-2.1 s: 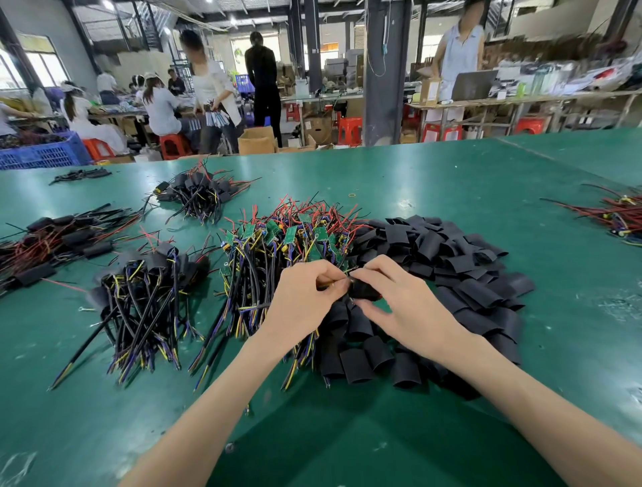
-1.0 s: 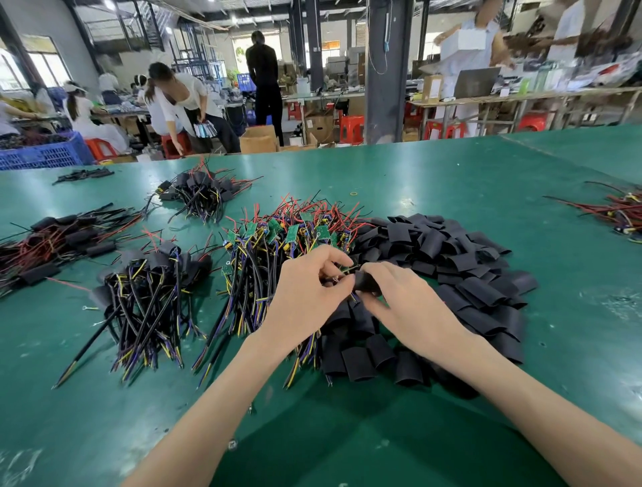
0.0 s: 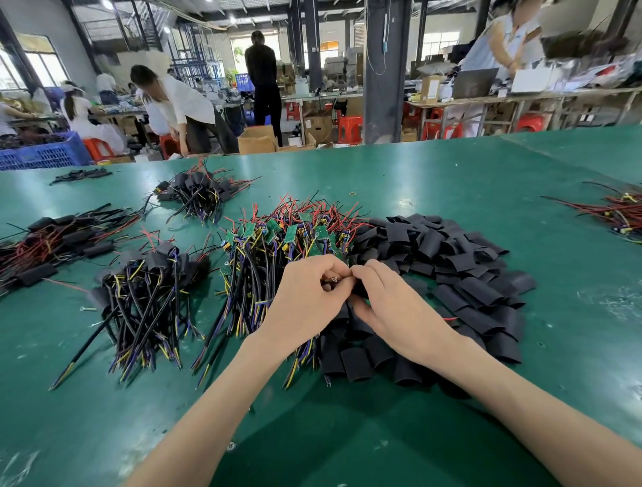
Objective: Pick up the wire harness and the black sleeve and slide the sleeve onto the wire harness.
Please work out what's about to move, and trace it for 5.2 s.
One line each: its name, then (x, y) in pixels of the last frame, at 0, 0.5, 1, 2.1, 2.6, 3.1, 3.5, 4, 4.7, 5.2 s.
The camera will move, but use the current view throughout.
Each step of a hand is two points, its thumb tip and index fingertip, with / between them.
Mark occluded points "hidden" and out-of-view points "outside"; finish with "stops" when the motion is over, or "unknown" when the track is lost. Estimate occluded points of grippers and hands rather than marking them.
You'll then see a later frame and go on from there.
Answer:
wire harness with green circuit board: (341, 280) (276, 210) (132, 287) hidden hidden hidden hidden hidden hidden hidden
black sleeve: (359, 286) (295, 207) hidden hidden hidden hidden hidden hidden hidden hidden
wire harness with green circuit board: hidden hidden hidden (297, 172) (299, 247) (290, 251) (293, 256) (294, 259) (342, 278) (345, 277)
black sleeve: hidden hidden hidden (401, 269) (395, 269) (397, 277) (394, 274) (395, 273) (371, 280) (372, 281)
left hand: (351, 277)/(354, 280) (272, 206)/(272, 202) (158, 272)/(135, 275) (301, 175)/(309, 154) (308, 246)/(308, 245) (302, 250)/(300, 248) (308, 255)/(308, 254) (307, 258)/(308, 257) (342, 284)/(344, 266) (339, 283)/(351, 253)
right hand: (356, 297)/(354, 277) (371, 264)/(391, 220) (408, 279)/(424, 257) (403, 285)/(407, 264) (390, 279)/(400, 259) (389, 285)/(390, 267) (387, 283)/(387, 264) (387, 281)/(384, 260) (372, 296)/(363, 270) (368, 294)/(362, 269)

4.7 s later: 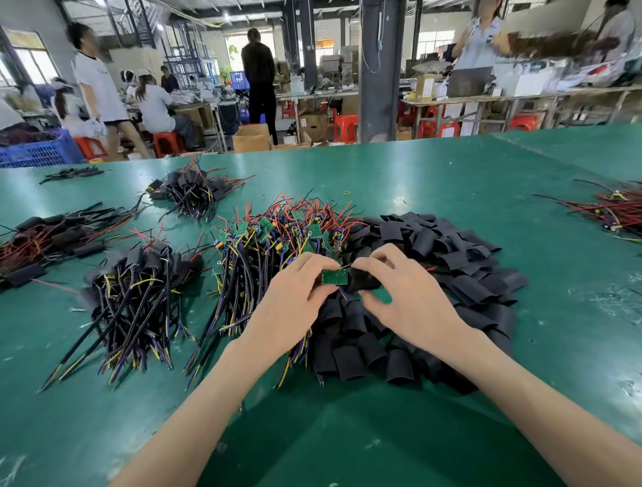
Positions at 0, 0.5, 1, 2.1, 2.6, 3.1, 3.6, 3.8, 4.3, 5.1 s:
wire harness with green circuit board: (334, 277) (337, 276) (335, 280) (329, 274) (135, 255) (128, 266) (120, 279) stops
black sleeve: (363, 279) (364, 279) (360, 287) (343, 272) (145, 245) (115, 266) stops
left hand: (334, 283)/(336, 264) (331, 282)/(344, 252) (323, 280)/(343, 243) (334, 276)/(333, 264) (135, 256)/(120, 257) (180, 243)/(168, 228) (302, 208)/(277, 217) (296, 216)/(283, 216) (283, 179)/(278, 179) (310, 209)/(310, 212)
right hand: (365, 294)/(355, 268) (361, 293)/(355, 268) (353, 301)/(346, 274) (359, 280)/(349, 253) (414, 275)/(423, 239) (385, 281)/(367, 253) (376, 291)/(375, 268) (374, 288)/(373, 267) (372, 285)/(370, 263) (366, 289)/(363, 269)

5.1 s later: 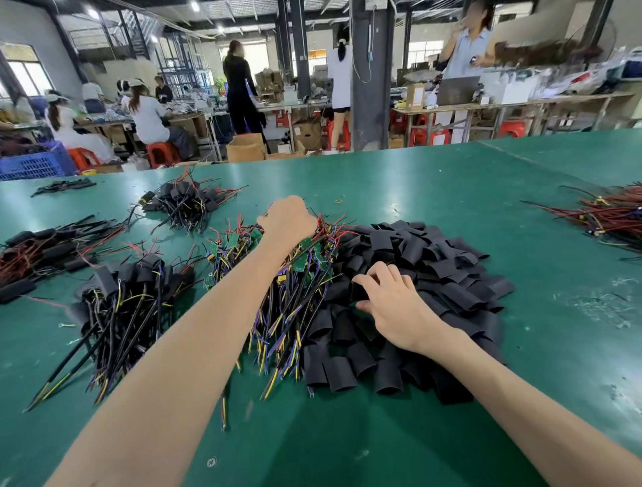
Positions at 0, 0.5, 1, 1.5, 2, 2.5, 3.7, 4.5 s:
wire harness with green circuit board: hidden hidden (300, 94) (275, 256) (276, 279) (274, 281) (316, 292) (320, 301)
black sleeve: (360, 291) (355, 297) (360, 285) (367, 280) (377, 276) (379, 275) (345, 292) (343, 300)
left hand: (300, 220)/(301, 222) (331, 225)/(332, 229) (292, 106)/(296, 86) (286, 258)/(281, 248) (282, 278)/(285, 274) (281, 278)/(283, 275) (318, 303)/(321, 269) (320, 310)/(326, 268)
right hand: (356, 299)/(353, 278) (352, 303)/(349, 282) (357, 294)/(357, 270) (362, 290)/(366, 266) (374, 288)/(373, 266) (374, 284)/(370, 261) (340, 306)/(338, 273) (337, 311)/(331, 283)

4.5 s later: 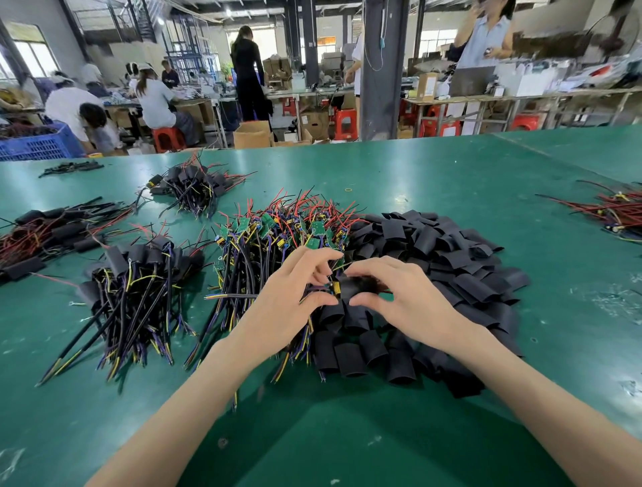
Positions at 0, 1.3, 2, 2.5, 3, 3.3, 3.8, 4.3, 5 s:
wire harness with green circuit board: (334, 286) (213, 211) (151, 269) stops
black sleeve: (356, 286) (226, 199) (156, 251) stops
wire harness with green circuit board: hidden hidden hidden (292, 215) (251, 133) (252, 122) (269, 239) (274, 243) (315, 260)
black sleeve: hidden hidden hidden hidden hidden (383, 234) (381, 249) (374, 255) (348, 263)
left hand: (332, 296)/(341, 253) (200, 220)/(208, 203) (226, 227)/(230, 219) (302, 217)/(293, 233) (258, 119)/(260, 123) (265, 111)/(272, 116) (278, 237)/(281, 233) (283, 242)/(286, 238) (307, 265)/(311, 243)
right hand: (350, 297)/(344, 270) (409, 249)/(415, 220) (380, 237)/(386, 227) (393, 251)/(389, 210) (388, 244)/(385, 213) (376, 244)/(375, 218) (375, 259)/(374, 234) (369, 265)/(362, 239) (358, 279)/(343, 246)

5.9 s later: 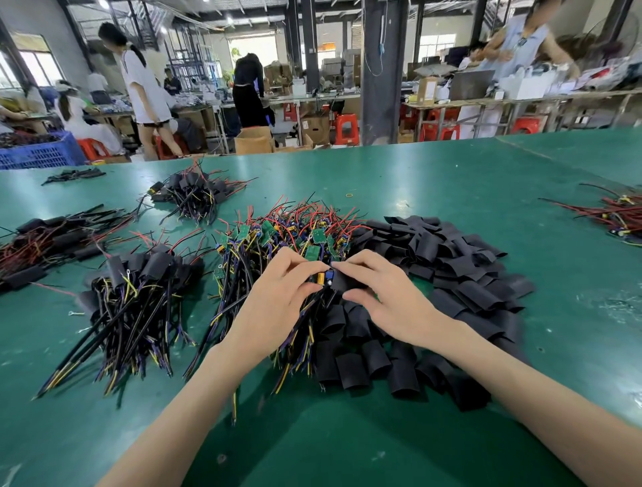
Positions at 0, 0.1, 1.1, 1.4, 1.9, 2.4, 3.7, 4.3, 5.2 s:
wire harness with green circuit board: (324, 277) (321, 279) (260, 235) (140, 243) (146, 263) (151, 282) stops
black sleeve: (345, 280) (342, 281) (280, 227) (152, 232) (156, 251) (160, 270) stops
wire harness with green circuit board: hidden hidden hidden hidden hidden (256, 225) (299, 204) (321, 234) (323, 229)
black sleeve: hidden hidden hidden hidden (384, 257) (379, 263) (357, 271) (347, 271) (334, 242)
left hand: (312, 283)/(321, 264) (317, 284)/(323, 262) (254, 237)/(256, 221) (134, 255)/(144, 226) (197, 243)/(196, 229) (253, 216)/(249, 216) (309, 217)/(314, 196) (316, 238)/(303, 210) (330, 235)/(327, 233)
right hand: (344, 289)/(334, 259) (343, 293)/(334, 261) (400, 244)/(407, 218) (418, 259)/(426, 230) (372, 272)/(372, 247) (359, 276)/(367, 252) (341, 282)/(349, 255) (332, 279)/(333, 255) (330, 257)/(328, 230)

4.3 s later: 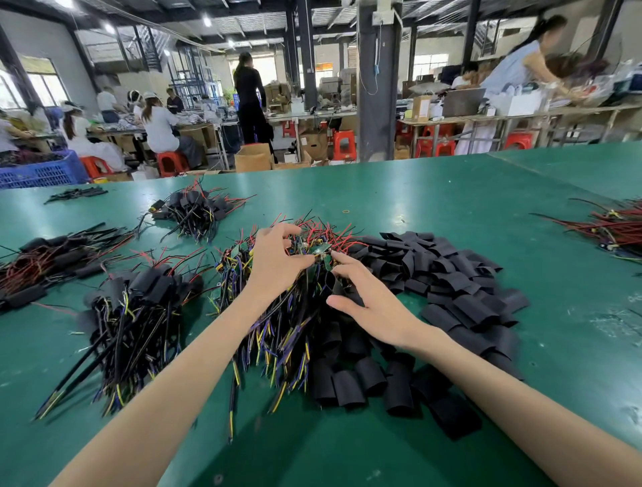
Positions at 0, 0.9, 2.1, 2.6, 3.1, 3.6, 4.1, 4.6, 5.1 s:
wire harness with green circuit board: (317, 252) (319, 248) (315, 248) (259, 249) (336, 209) (284, 197) (296, 271) (299, 289) (326, 298)
black sleeve: (343, 288) (330, 261) (334, 255) (349, 253) (356, 221) (323, 271) (359, 272) (366, 278) (344, 305)
left hand: (313, 256)/(300, 229) (325, 254)/(323, 251) (288, 246)/(305, 246) (251, 257)/(253, 242) (300, 179)/(317, 203) (300, 191)/(310, 195) (301, 275)/(305, 269) (293, 306)/(304, 292) (322, 302)/(330, 259)
right hand: (328, 296)/(329, 273) (325, 275)/(323, 249) (330, 271)/(328, 245) (341, 266)/(337, 239) (355, 227)/(346, 211) (321, 282)/(312, 257) (358, 293)/(360, 268) (355, 295)/(354, 269) (339, 307)/(341, 293)

